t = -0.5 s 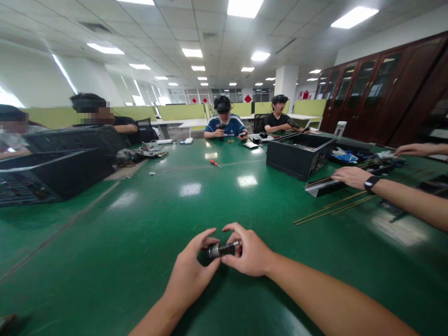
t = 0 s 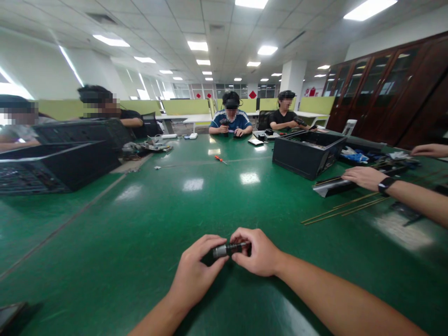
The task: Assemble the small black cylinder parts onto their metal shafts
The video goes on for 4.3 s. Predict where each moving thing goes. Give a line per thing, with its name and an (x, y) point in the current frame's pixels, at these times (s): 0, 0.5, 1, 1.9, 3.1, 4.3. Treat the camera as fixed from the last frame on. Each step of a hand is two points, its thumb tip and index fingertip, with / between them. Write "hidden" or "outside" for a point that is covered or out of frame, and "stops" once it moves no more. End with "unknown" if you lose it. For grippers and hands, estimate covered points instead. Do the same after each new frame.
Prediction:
right hand: (235, 258)/(231, 248) (232, 256)/(230, 252) (233, 256)/(232, 252) (235, 256)/(234, 251) (234, 253)/(235, 251) (236, 249)/(237, 249)

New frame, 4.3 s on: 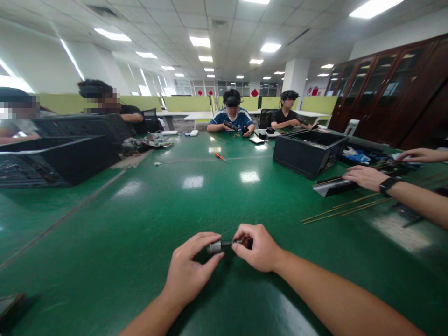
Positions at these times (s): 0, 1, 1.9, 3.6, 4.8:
right hand: (234, 247)/(235, 246) (235, 242)/(236, 243) (235, 241)/(237, 241) (231, 236)/(229, 236) (227, 253)/(217, 248)

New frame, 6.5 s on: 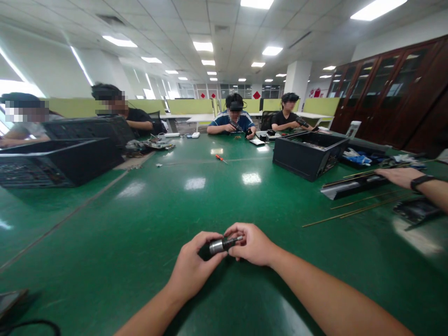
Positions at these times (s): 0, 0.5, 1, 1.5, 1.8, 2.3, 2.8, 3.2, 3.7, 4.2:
left hand: (223, 250)/(223, 240) (225, 253)/(224, 240) (226, 254)/(225, 241) (225, 253)/(224, 240) (224, 252)/(223, 239) (222, 250)/(221, 238) (220, 249)/(219, 237) (219, 247)/(218, 235) (217, 247)/(216, 234) (216, 245)/(215, 233)
right hand: (230, 254)/(224, 238) (228, 250)/(229, 244) (229, 251)/(231, 245) (230, 250)/(230, 245) (230, 250)/(229, 243) (227, 246)/(225, 243) (226, 245)/(226, 243) (227, 244)/(226, 241) (227, 242)/(227, 239) (228, 240)/(228, 238)

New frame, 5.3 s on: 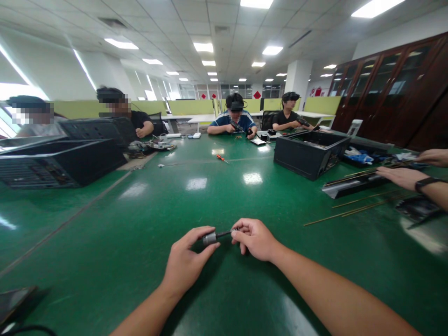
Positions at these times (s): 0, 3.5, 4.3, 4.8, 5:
black and silver cylinder with shaft: hidden (176, 260) (222, 239) stops
left hand: (216, 243)/(214, 231) (185, 271)/(186, 252) (227, 244)/(230, 232) stops
right hand: (231, 234)/(231, 233) (227, 246)/(221, 229) (235, 244)/(228, 233) (233, 244)/(230, 237) (233, 242)/(230, 239)

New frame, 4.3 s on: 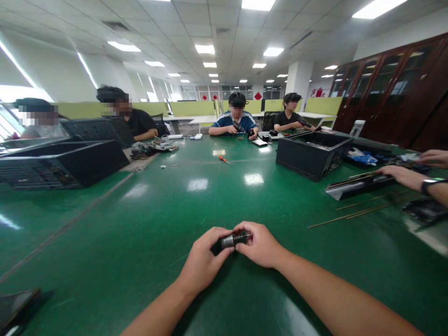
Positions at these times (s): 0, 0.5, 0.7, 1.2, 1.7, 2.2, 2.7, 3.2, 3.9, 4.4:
right hand: (238, 247)/(232, 236) (237, 247)/(234, 240) (237, 245)/(234, 241) (236, 241)/(233, 242) (237, 241)/(234, 242) (237, 240)/(234, 240) (237, 240)/(235, 240) stops

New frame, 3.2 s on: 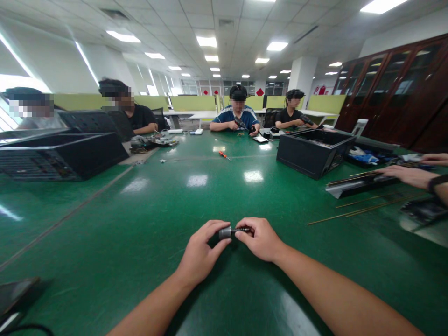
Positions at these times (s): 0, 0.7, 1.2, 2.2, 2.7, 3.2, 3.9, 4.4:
black and silver cylinder with shaft: (225, 232) (224, 232) (224, 231) (218, 231) (217, 230) (216, 229) (184, 216) hidden
left hand: (228, 239)/(230, 226) (228, 239)/(230, 225) (227, 238)/(229, 226) (221, 237)/(223, 224) (221, 238)/(223, 225) (220, 236)/(222, 224) (185, 211)/(188, 208) unknown

